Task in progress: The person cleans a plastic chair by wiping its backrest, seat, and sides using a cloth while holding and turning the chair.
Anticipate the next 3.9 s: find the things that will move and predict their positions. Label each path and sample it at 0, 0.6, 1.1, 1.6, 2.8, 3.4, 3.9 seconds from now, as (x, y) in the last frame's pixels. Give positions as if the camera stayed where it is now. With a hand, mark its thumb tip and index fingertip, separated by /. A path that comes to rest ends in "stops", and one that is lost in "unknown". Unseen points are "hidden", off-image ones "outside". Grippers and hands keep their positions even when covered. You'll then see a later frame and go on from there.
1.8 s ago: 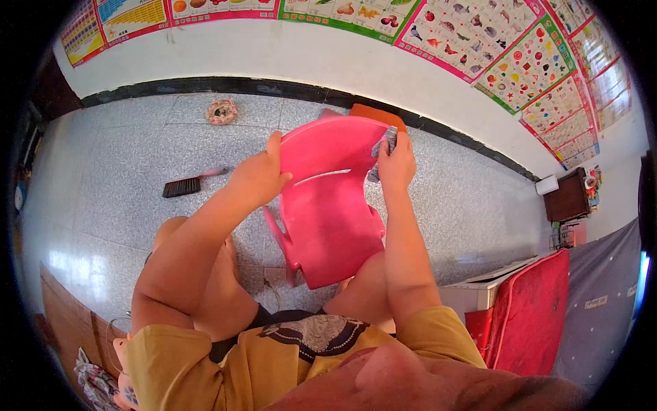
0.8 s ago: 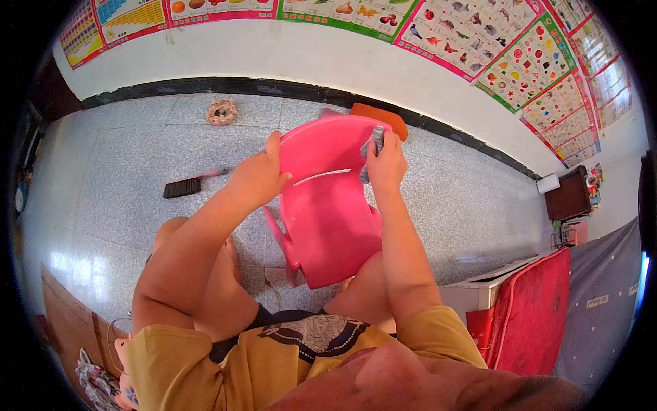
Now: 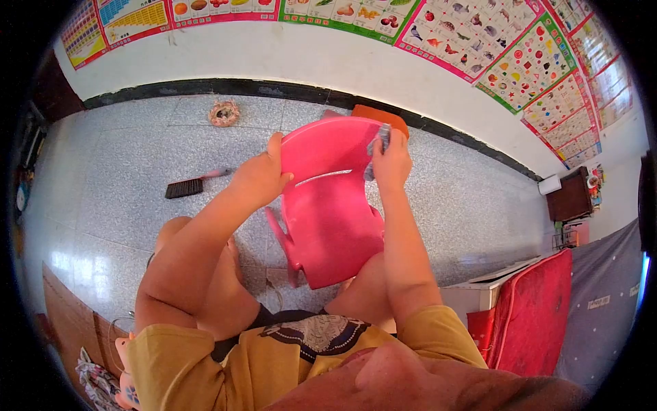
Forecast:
gray striped cloth: (378, 147) (343, 155) (377, 155) (378, 149) (289, 131) (287, 132) (272, 168)
left hand: (287, 175)/(277, 136) (289, 175)/(275, 137) (289, 175)/(277, 135) (288, 175)/(275, 135) (286, 138)/(289, 111) (292, 142)/(280, 128) (281, 136)/(269, 136)
right hand: (379, 139)/(390, 132) (345, 157)/(350, 146) (381, 154)/(383, 143) (379, 149)/(387, 140) (375, 139)/(396, 122) (369, 142)/(388, 133) (369, 142)/(387, 134)

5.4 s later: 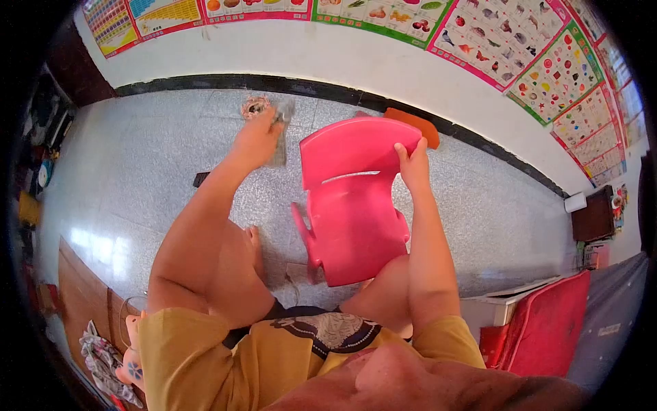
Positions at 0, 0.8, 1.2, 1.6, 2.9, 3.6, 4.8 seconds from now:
gray striped cloth: (280, 132) (314, 110) (336, 115) (305, 104) (306, 168) (283, 194) (330, 177)
left hand: (278, 129)/(280, 116) (317, 112)/(315, 103) (328, 126)/(329, 114) (308, 102)/(307, 94) (311, 188)/(316, 177) (312, 196)/(315, 186) (318, 186)/(323, 174)

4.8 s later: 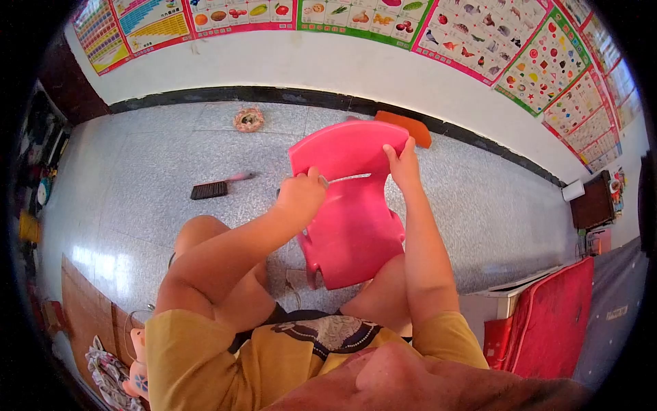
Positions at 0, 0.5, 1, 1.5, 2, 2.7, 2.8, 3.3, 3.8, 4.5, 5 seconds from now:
gray striped cloth: (321, 182) (324, 181) (327, 170) (332, 176) (339, 158) (372, 148) (352, 151) (390, 145) (334, 155) (330, 156) (395, 147)
left hand: (310, 192)/(314, 180) (312, 191)/(317, 180) (316, 180)/(320, 168) (334, 176)/(334, 161) (304, 140)/(307, 122) (300, 156)/(302, 135) stops
right hand: (385, 145)/(403, 139) (385, 146)/(403, 140) (385, 146)/(403, 139) (382, 147)/(397, 133) (339, 163)/(350, 143) (367, 156)/(376, 139) (348, 166)/(352, 148) (387, 153)/(396, 137) (336, 170)/(333, 152) (337, 171)/(332, 153) (392, 152)/(400, 138)

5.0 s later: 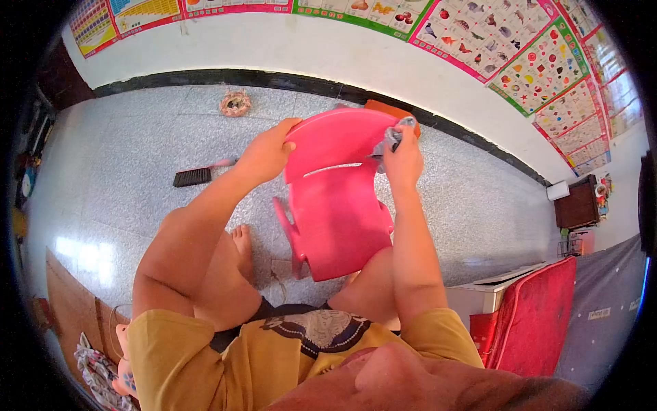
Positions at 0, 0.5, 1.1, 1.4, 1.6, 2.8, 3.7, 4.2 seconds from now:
gray striped cloth: (391, 139) (377, 138) (344, 140) (391, 139) (390, 134) (326, 146) (337, 132) (343, 132)
left hand: (291, 145)/(296, 122) (294, 144)/(298, 121) (293, 143)/(297, 120) (292, 143)/(297, 119) (291, 146)/(295, 122) (323, 145)/(316, 128) (318, 127)/(329, 110) (332, 120)/(325, 109)
right hand: (388, 143)/(397, 129) (377, 140)/(386, 127) (347, 153)/(346, 135) (389, 144)/(400, 129) (384, 143)/(394, 125) (334, 160)/(342, 126) (394, 130)/(406, 117) (384, 133)/(393, 129)

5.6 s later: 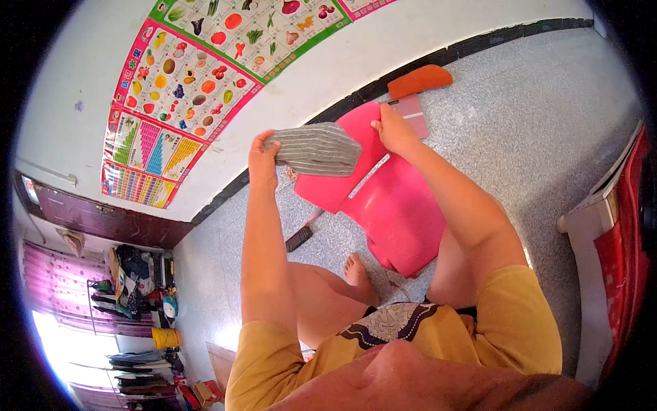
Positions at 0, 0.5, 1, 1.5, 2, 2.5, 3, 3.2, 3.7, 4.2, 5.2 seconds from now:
gray striped cloth: (316, 149) (335, 152) (348, 143) (336, 150) (314, 182) (309, 180) (315, 177) (313, 172) (311, 165) (311, 166) (317, 166)
left hand: (279, 143)/(273, 130) (334, 163)/(332, 141) (344, 132)/(335, 111) (330, 143)/(316, 137) (302, 176)/(293, 165) (295, 178)/(297, 167) (296, 172)/(304, 158) (281, 172)/(289, 156) (262, 178)/(259, 163) (258, 175)/(258, 163) (272, 177)/(274, 170)
right hand: (372, 122)/(382, 115) (372, 122)/(381, 116) (372, 122)/(381, 114) (372, 123)/(381, 116) (364, 120)/(373, 102) (319, 179)/(320, 172) (328, 165)/(325, 161) (339, 144)/(334, 145) (360, 108)/(350, 112) (352, 122)/(347, 126) (349, 136)/(346, 129)

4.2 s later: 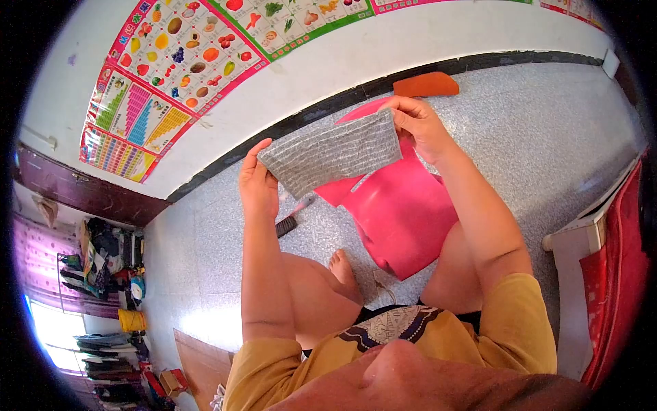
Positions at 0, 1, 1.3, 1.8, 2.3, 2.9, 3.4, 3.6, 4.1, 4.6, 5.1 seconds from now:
gray striped cloth: (332, 151) (337, 152) (335, 174) (341, 171) (341, 174) (346, 166) (378, 129) (389, 115) (335, 142) (356, 122) (372, 114)
left hand: (265, 154)/(267, 140) (280, 158)/(282, 150) (322, 160)/(316, 140) (315, 158)/(320, 142) (325, 163)/(333, 151) (329, 164)/(339, 160) (318, 163)/(310, 154) (313, 170)/(307, 156) (313, 173)/(309, 157) (315, 172)/(312, 160) (315, 182)/(307, 163)
right hand: (388, 112)/(381, 115) (379, 126)/(377, 118) (344, 170)/(334, 148) (351, 156)/(345, 143) (352, 168)/(340, 158) (354, 172)/(347, 152) (368, 128)/(380, 105) (383, 115)/(391, 94) (351, 146)/(331, 132) (364, 126)/(347, 107) (383, 121)/(366, 99)

